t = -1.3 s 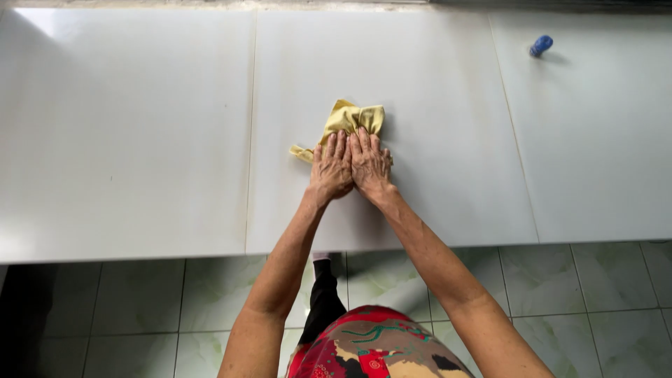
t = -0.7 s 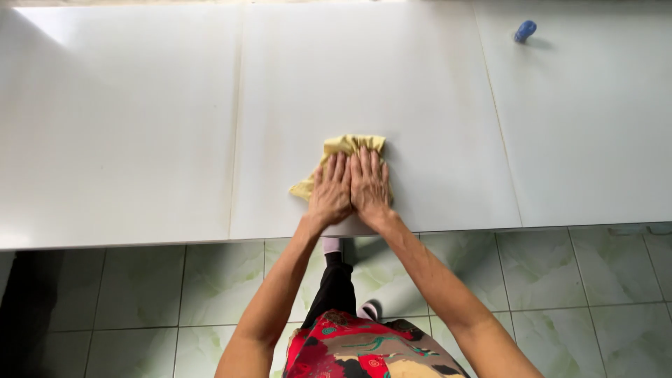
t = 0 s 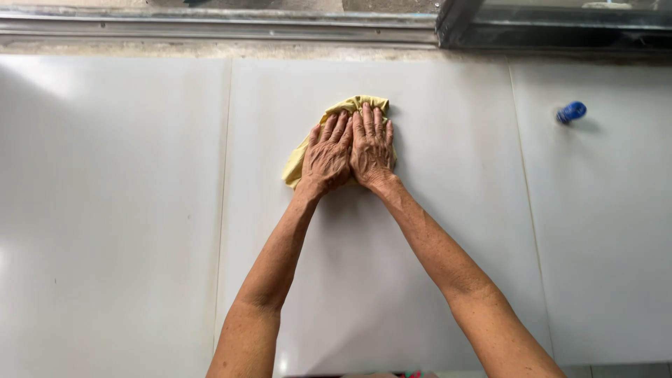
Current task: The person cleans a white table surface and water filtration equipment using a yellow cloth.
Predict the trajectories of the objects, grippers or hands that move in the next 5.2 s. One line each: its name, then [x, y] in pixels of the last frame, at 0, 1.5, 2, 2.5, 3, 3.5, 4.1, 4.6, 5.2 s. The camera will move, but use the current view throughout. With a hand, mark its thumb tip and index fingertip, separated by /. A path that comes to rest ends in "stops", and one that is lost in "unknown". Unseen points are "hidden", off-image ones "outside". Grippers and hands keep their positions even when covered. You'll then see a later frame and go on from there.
yellow wiping cloth: [341, 128] [383, 240] [374, 209] [363, 113] [357, 45] [398, 80] [382, 224] [391, 163] [385, 72]
left hand: [350, 150]/[350, 116] [373, 284]/[385, 247] [384, 247]/[385, 205] [372, 144]/[373, 106] [366, 60]/[362, 26] [396, 124]/[399, 86] [377, 269]/[389, 234] [394, 200]/[401, 160] [395, 101]/[399, 58]
right hand: [356, 138]/[357, 111] [386, 275]/[393, 250] [388, 225]/[395, 198] [379, 130]/[381, 103] [373, 54]/[371, 29] [403, 108]/[409, 85] [388, 257]/[398, 231] [404, 179]/[411, 153] [403, 80]/[404, 54]

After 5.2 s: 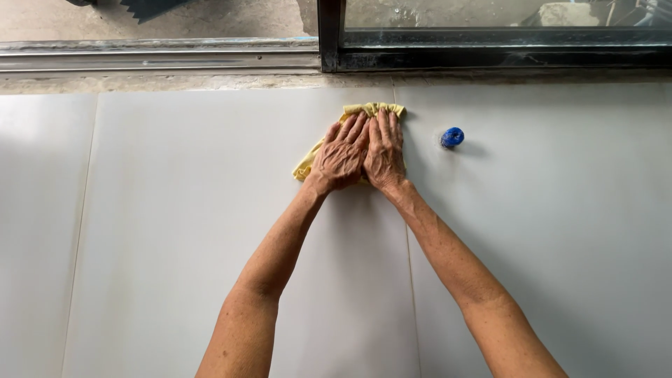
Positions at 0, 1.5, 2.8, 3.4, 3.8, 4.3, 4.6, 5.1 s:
yellow wiping cloth: [355, 131] [452, 320] [283, 337] [187, 233] [195, 187] [196, 237] [161, 253] [207, 224]
left hand: [364, 159]/[368, 120] [443, 369]/[453, 330] [237, 297]/[246, 291] [162, 233]/[171, 221] [94, 134]/[101, 125] [107, 271]/[124, 262] [83, 267]/[98, 255] [96, 207]/[145, 208]
right hand: [374, 138]/[375, 115] [460, 356]/[459, 335] [313, 319]/[330, 293] [204, 197]/[187, 179] [283, 170]/[260, 155] [299, 254]/[291, 244] [265, 273]/[262, 261] [293, 237]/[294, 211]

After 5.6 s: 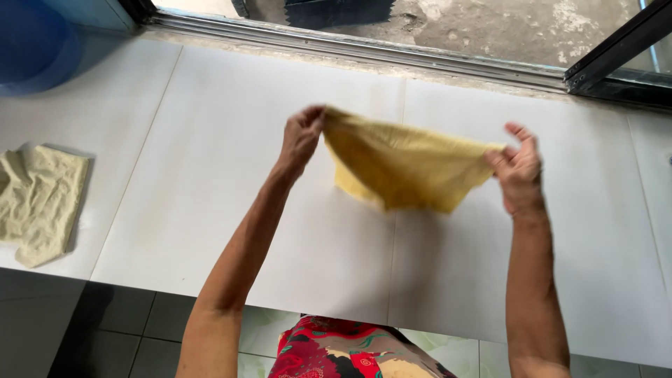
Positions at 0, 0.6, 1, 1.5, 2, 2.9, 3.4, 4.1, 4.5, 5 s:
yellow wiping cloth: [404, 166] [404, 191] [420, 195] [435, 194] [403, 209] [444, 247] [429, 230] [395, 126] [353, 57] [373, 79]
left hand: [325, 112]/[333, 109] [326, 207]/[329, 205] [359, 197]/[353, 196] [458, 219]/[453, 202] [373, 249]/[374, 233] [395, 204]/[406, 203] [414, 224]/[413, 197] [389, 129]/[389, 121] [347, 60]/[345, 54] [364, 86]/[363, 78]
right hand: [489, 152]/[508, 126] [466, 255]/[461, 244] [474, 237]/[472, 228] [484, 233]/[480, 225] [417, 183]/[419, 163] [510, 241]/[519, 240] [427, 237]/[444, 214] [401, 124]/[398, 122] [357, 53]/[356, 52] [374, 83]/[374, 80]

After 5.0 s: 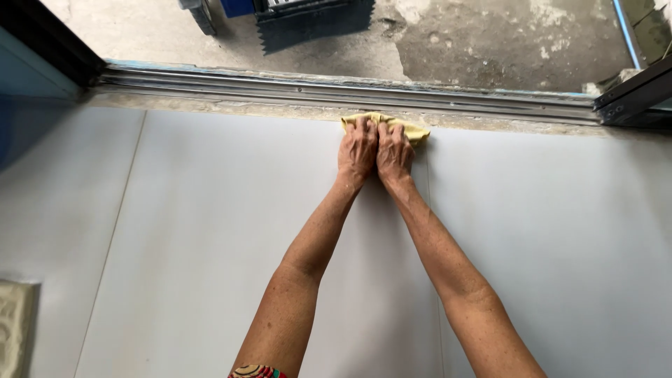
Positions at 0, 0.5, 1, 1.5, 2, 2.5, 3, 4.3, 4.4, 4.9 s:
yellow wiping cloth: [380, 128] [376, 243] [340, 245] [302, 120] [341, 152] [346, 304] [334, 246] [322, 205] [303, 230] [286, 165]
left hand: [369, 136]/[368, 127] [362, 257]/[363, 233] [332, 262]/[331, 242] [294, 126]/[289, 117] [334, 165]/[329, 152] [329, 327]/[338, 301] [326, 263]/[328, 244] [308, 221]/[310, 194] [286, 251]/[289, 222] [276, 176]/[277, 157]
right hand: [382, 134]/[382, 131] [379, 254]/[379, 250] [340, 256]/[341, 253] [303, 118]/[304, 115] [345, 159]/[346, 155] [344, 320]/[350, 316] [332, 256]/[334, 252] [323, 215]/[325, 211] [308, 243]/[308, 237] [283, 171]/[287, 165]

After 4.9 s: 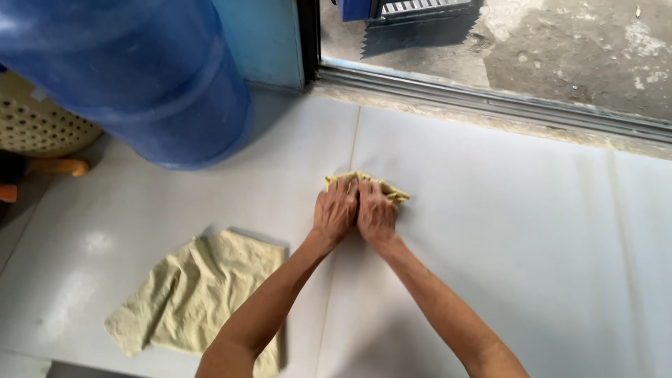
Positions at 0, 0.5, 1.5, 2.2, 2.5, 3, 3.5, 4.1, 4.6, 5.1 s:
yellow wiping cloth: [361, 189] [356, 97] [335, 103] [329, 153] [370, 191] [375, 334] [418, 286] outside outside outside
left hand: [352, 200]/[353, 182] [347, 106]/[347, 97] [326, 122]/[320, 99] [318, 171]/[315, 156] [360, 209]/[357, 192] [351, 360]/[363, 329] [407, 294]/[412, 276] outside outside outside
right hand: [359, 194]/[362, 189] [355, 96]/[359, 95] [339, 103]/[337, 94] [334, 156]/[329, 153] [378, 200]/[376, 198] [381, 356]/[378, 350] [419, 301]/[424, 293] outside outside outside

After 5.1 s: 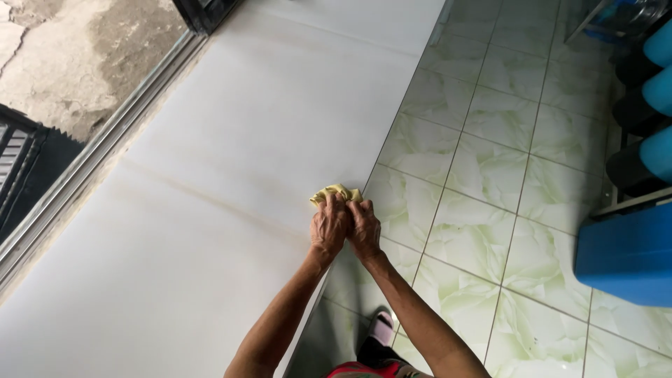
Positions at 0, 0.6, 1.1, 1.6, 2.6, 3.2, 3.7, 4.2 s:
yellow wiping cloth: [335, 196] [349, 114] [342, 61] [349, 15] outside outside outside outside
left hand: [342, 215]/[337, 196] [354, 131]/[350, 114] [347, 82]/[345, 65] [353, 35]/[351, 19] outside outside outside outside
right hand: [341, 217]/[347, 204] [355, 130]/[361, 118] [346, 74]/[353, 61] [351, 28]/[358, 12] outside outside outside outside

